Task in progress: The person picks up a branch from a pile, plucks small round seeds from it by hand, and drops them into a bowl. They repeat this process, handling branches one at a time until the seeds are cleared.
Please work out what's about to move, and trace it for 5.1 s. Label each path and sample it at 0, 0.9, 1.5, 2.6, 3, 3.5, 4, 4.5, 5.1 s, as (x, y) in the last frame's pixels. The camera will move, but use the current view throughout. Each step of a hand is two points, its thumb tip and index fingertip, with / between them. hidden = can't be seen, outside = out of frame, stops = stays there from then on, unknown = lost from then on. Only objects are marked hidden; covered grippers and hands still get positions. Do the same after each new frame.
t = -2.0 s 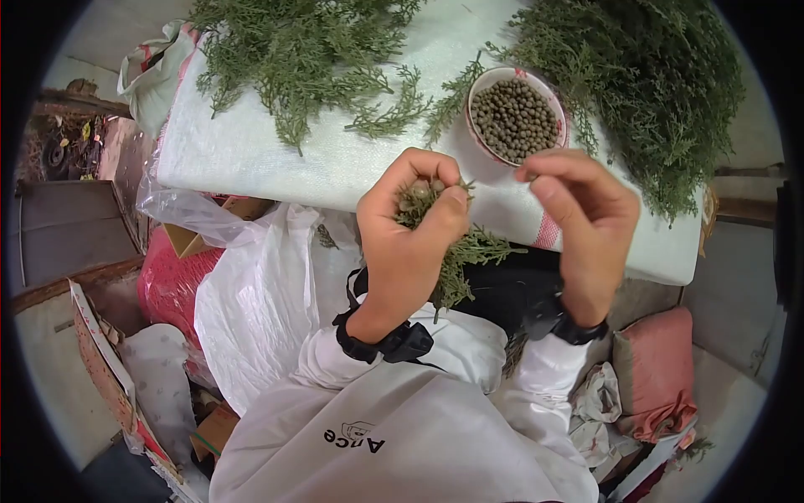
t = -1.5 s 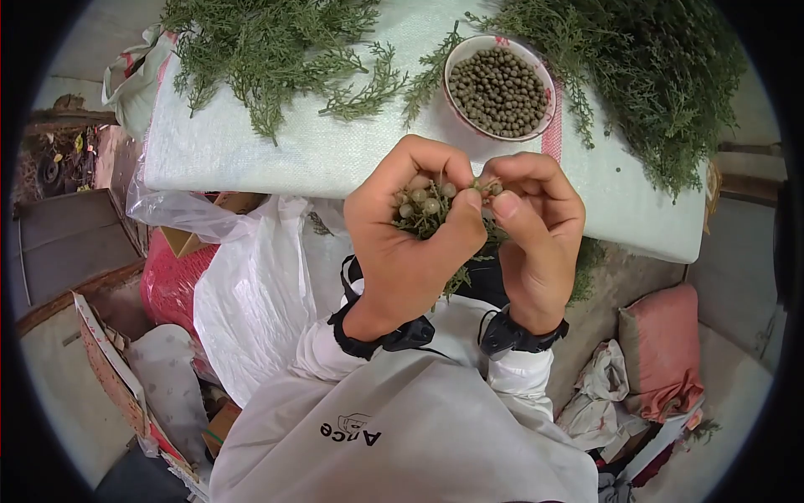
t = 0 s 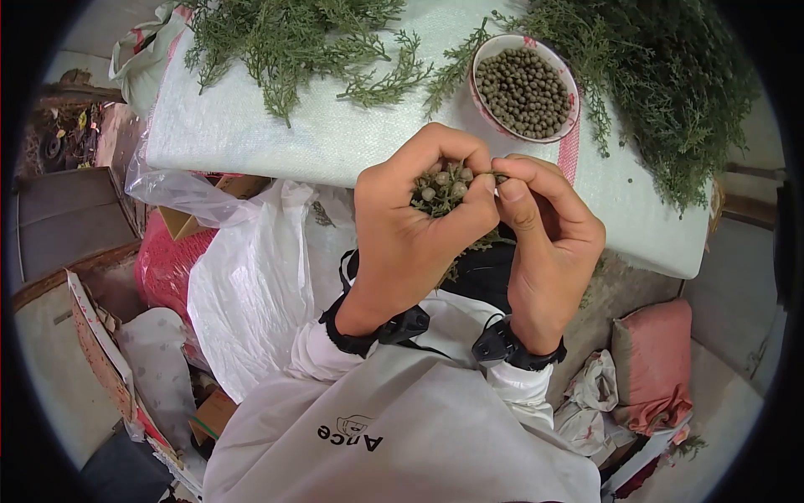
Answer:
bunch of green sprigs with berries: (446, 201) (373, 197) (280, 205) (408, 222) (408, 228) (404, 223) (404, 212) (399, 224) (396, 223)
green cypress sprig: (391, 78) (391, 78) (383, 71) (469, 210) (461, 217) (451, 252) (449, 225) hidden hidden
small round green seed: (500, 180) (418, 152) hidden hidden hidden hidden hidden hidden hidden
left hand: (482, 182)/(478, 170) (410, 161)/(401, 157) (292, 157)/(276, 155) (469, 188)/(474, 181) (451, 168)/(463, 167) (437, 221)/(447, 183) (449, 215)/(432, 180) (426, 187)/(426, 175) (420, 173)/(423, 163)
right hand: (504, 189)/(501, 164) (423, 162)/(415, 138) (359, 118)/(385, 112) (457, 264)/(477, 258) (473, 282)/(489, 270) (468, 294)/(489, 281) (458, 275)/(478, 261) (556, 93)/(553, 76) (527, 85)/(520, 68)

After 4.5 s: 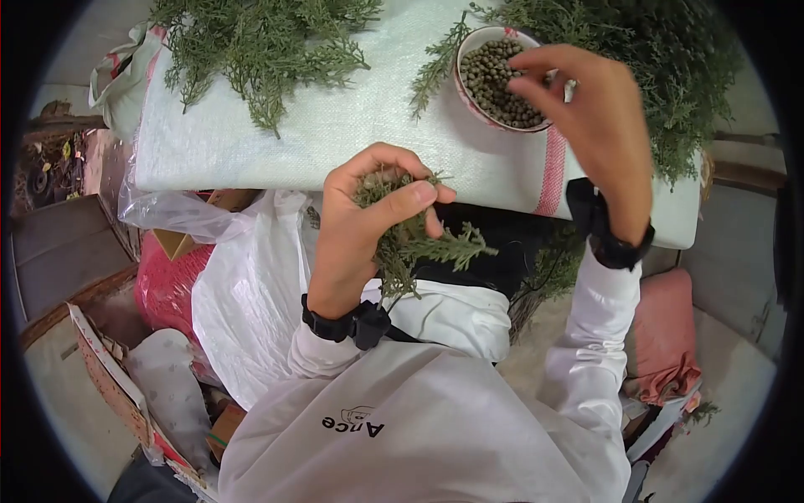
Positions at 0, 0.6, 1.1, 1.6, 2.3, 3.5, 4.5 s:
bunch of green sprigs with berries: (400, 226) (396, 225) (436, 236) (458, 240) (475, 234) (458, 239) (462, 225)
small round green seed: hidden hidden (496, 193) (520, 206) (528, 217) (513, 227) (505, 216)
left hand: (423, 187)/(421, 175) (415, 173)/(417, 164) (457, 194)/(460, 165) (489, 203)/(472, 146) (517, 214)/(494, 188) (491, 235)/(473, 215) (487, 209)/(477, 172)
right hand: (541, 82)/(537, 66) (512, 77)/(504, 61) (501, 202)/(501, 175) (523, 215)/(522, 187) (525, 226)/(534, 201) (505, 242)/(520, 217) (502, 234)/(513, 206)

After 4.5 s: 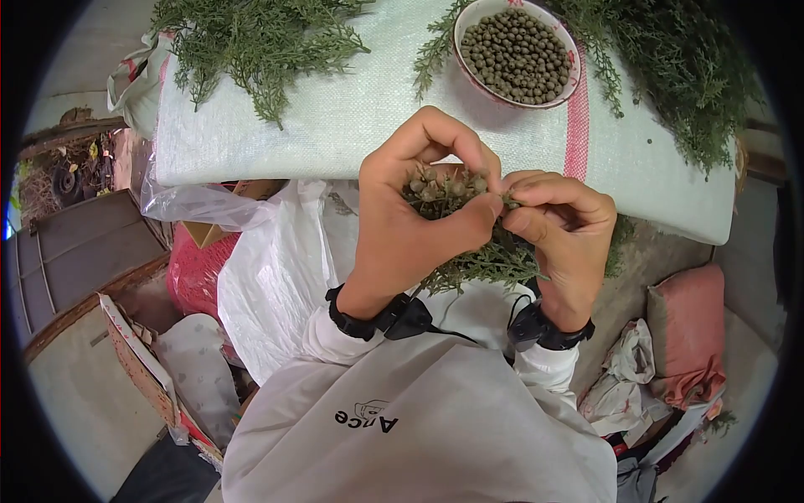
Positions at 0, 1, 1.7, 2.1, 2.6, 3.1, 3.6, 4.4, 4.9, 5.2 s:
bunch of green sprigs with berries: (459, 214) (433, 214) (400, 186) (310, 192) (242, 226) (279, 213) (404, 197) (422, 192) (464, 204) (470, 209)
green cypress sprig: (436, 48) (436, 48) (436, 48) (436, 48) (423, 46) (379, 194) hidden hidden hidden hidden
small round green seed: (510, 204) (478, 181) hidden hidden hidden hidden hidden hidden hidden hidden
small round green seed: hidden hidden hidden hidden hidden hidden hidden (527, 35) (558, 161) (555, 176)
left hand: (488, 196)/(474, 154) (461, 179)/(435, 148) (359, 229)/(328, 102) (320, 171)/(332, 142) (242, 201)/(251, 201) (302, 172)/(316, 150) (415, 150)/(422, 130) (448, 154)/(444, 137) (487, 189)/(486, 170) (505, 194)/(500, 172)
right hand: (507, 224)/(519, 192) (482, 201)/(489, 158) (403, 245)/(409, 190) (353, 245)/(334, 173) (409, 64)/(370, 56) (320, 164)/(323, 116) (525, 114)/(521, 94) (542, 46)/(537, 28) (564, 165)/(550, 140) (565, 188)/(550, 156)

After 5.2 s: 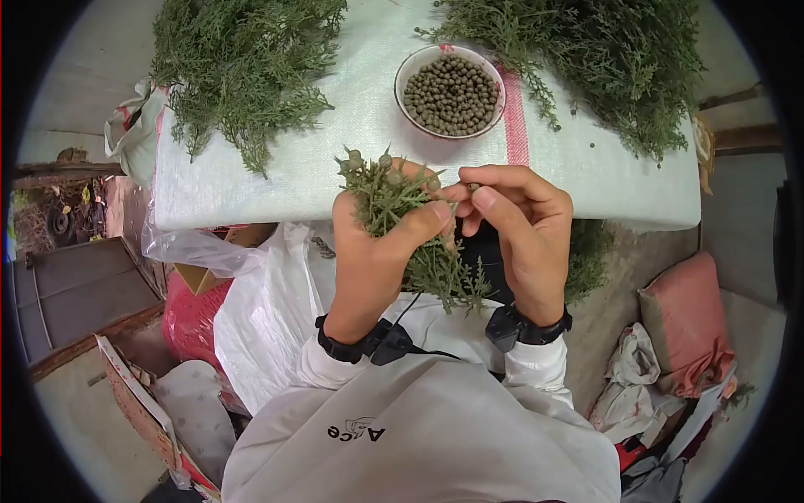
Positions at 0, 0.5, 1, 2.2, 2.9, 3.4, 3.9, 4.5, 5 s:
bunch of green sprigs with berries: (408, 224) (413, 213) (413, 205) (415, 194) (418, 194) (387, 183) (321, 213) (254, 220) (286, 189)
small round green seed: (474, 187) (464, 196) (458, 187) (443, 176) (447, 176) hidden hidden hidden hidden
left hand: (433, 208)/(430, 192) (442, 197)/(442, 188) (440, 191)/(441, 184) (431, 176)/(435, 175) (435, 180)/(438, 172) (413, 161)/(412, 156) (334, 197)/(335, 200) (256, 187)/(255, 162) (290, 178)/(280, 136)
right hand: (482, 194)/(468, 172) (472, 202)/(463, 175) (466, 197)/(459, 170) (454, 186)/(447, 164) (458, 186)/(451, 165) (435, 201)/(435, 180) (360, 200)/(358, 177) (294, 113)/(300, 97) (294, 146)/(301, 127)

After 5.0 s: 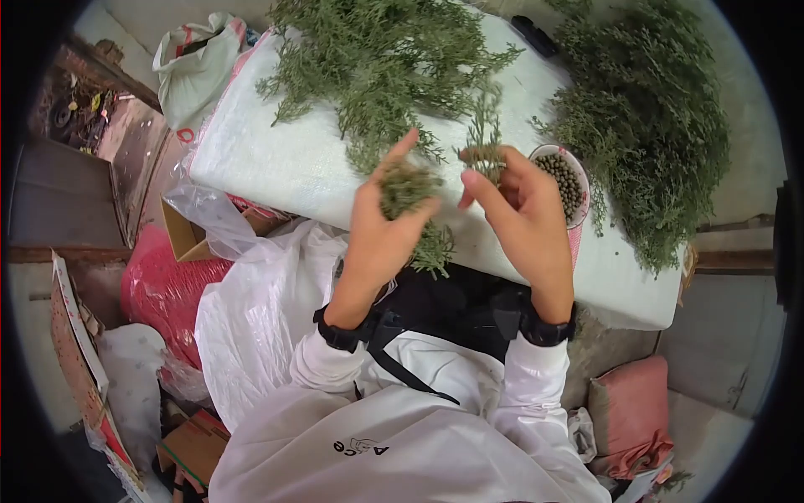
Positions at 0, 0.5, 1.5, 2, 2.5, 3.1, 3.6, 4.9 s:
bunch of green sprigs with berries: (415, 211) (485, 265) (499, 266) (476, 260) (480, 268) (475, 281) (506, 283) (538, 294)
green cypress sprig: (484, 138) (525, 256) hidden hidden hidden hidden hidden hidden
small round green seed: hidden hidden hidden hidden hidden hidden (586, 232) (585, 280)
left hand: (427, 204)/(427, 160) (510, 247)/(508, 236) (529, 240)/(524, 221) (506, 233)/(501, 226) (515, 244)/(513, 236) (510, 251)/(505, 238) (537, 255)/(530, 244) (573, 285)/(564, 266)
right hand: (468, 184)/(467, 167) (512, 302)/(504, 281) (578, 255)/(574, 233) (560, 188)/(559, 175) (560, 196)/(561, 185) (562, 190)/(561, 178) (596, 238)/(588, 224) (592, 285)/(585, 269)

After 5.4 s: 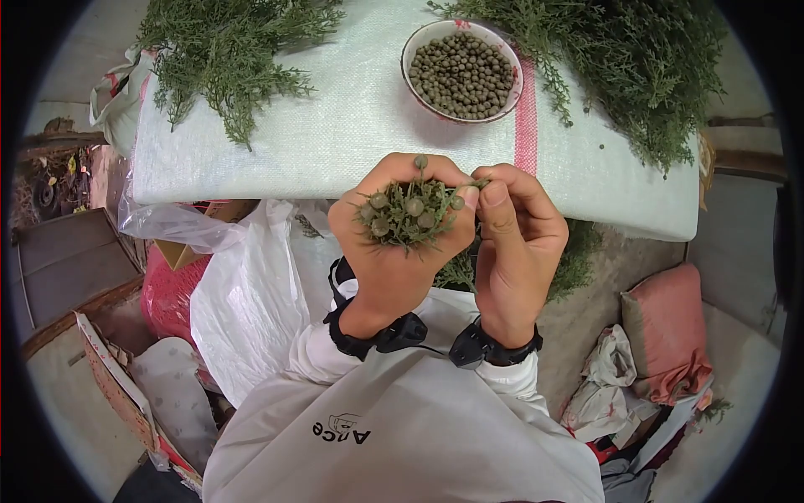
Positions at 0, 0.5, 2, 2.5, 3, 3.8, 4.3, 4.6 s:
bunch of green sprigs with berries: (415, 218) (399, 208) (330, 196) (330, 199) (306, 196) (241, 182) (211, 197) (290, 191)
green cypress sprig: hidden hidden hidden hidden hidden (245, 90) (327, 86) (331, 88)
small round green seed: (484, 184) (469, 182) (385, 161) (376, 162) (347, 153) hidden hidden hidden
left hand: (467, 200)/(445, 181) (457, 185)/(437, 188) (369, 167)/(360, 168) (359, 167)/(351, 164) (340, 171)/(325, 154) (251, 151)/(244, 132) (215, 157)/(210, 136) (296, 143)/(297, 132)
right hand: (492, 194)/(484, 168) (477, 187)/(472, 166) (390, 169)/(392, 153) (381, 172)/(387, 151) (357, 154)/(359, 139) (266, 90)/(274, 74) (319, 100)/(352, 107) (324, 100)/(320, 97)

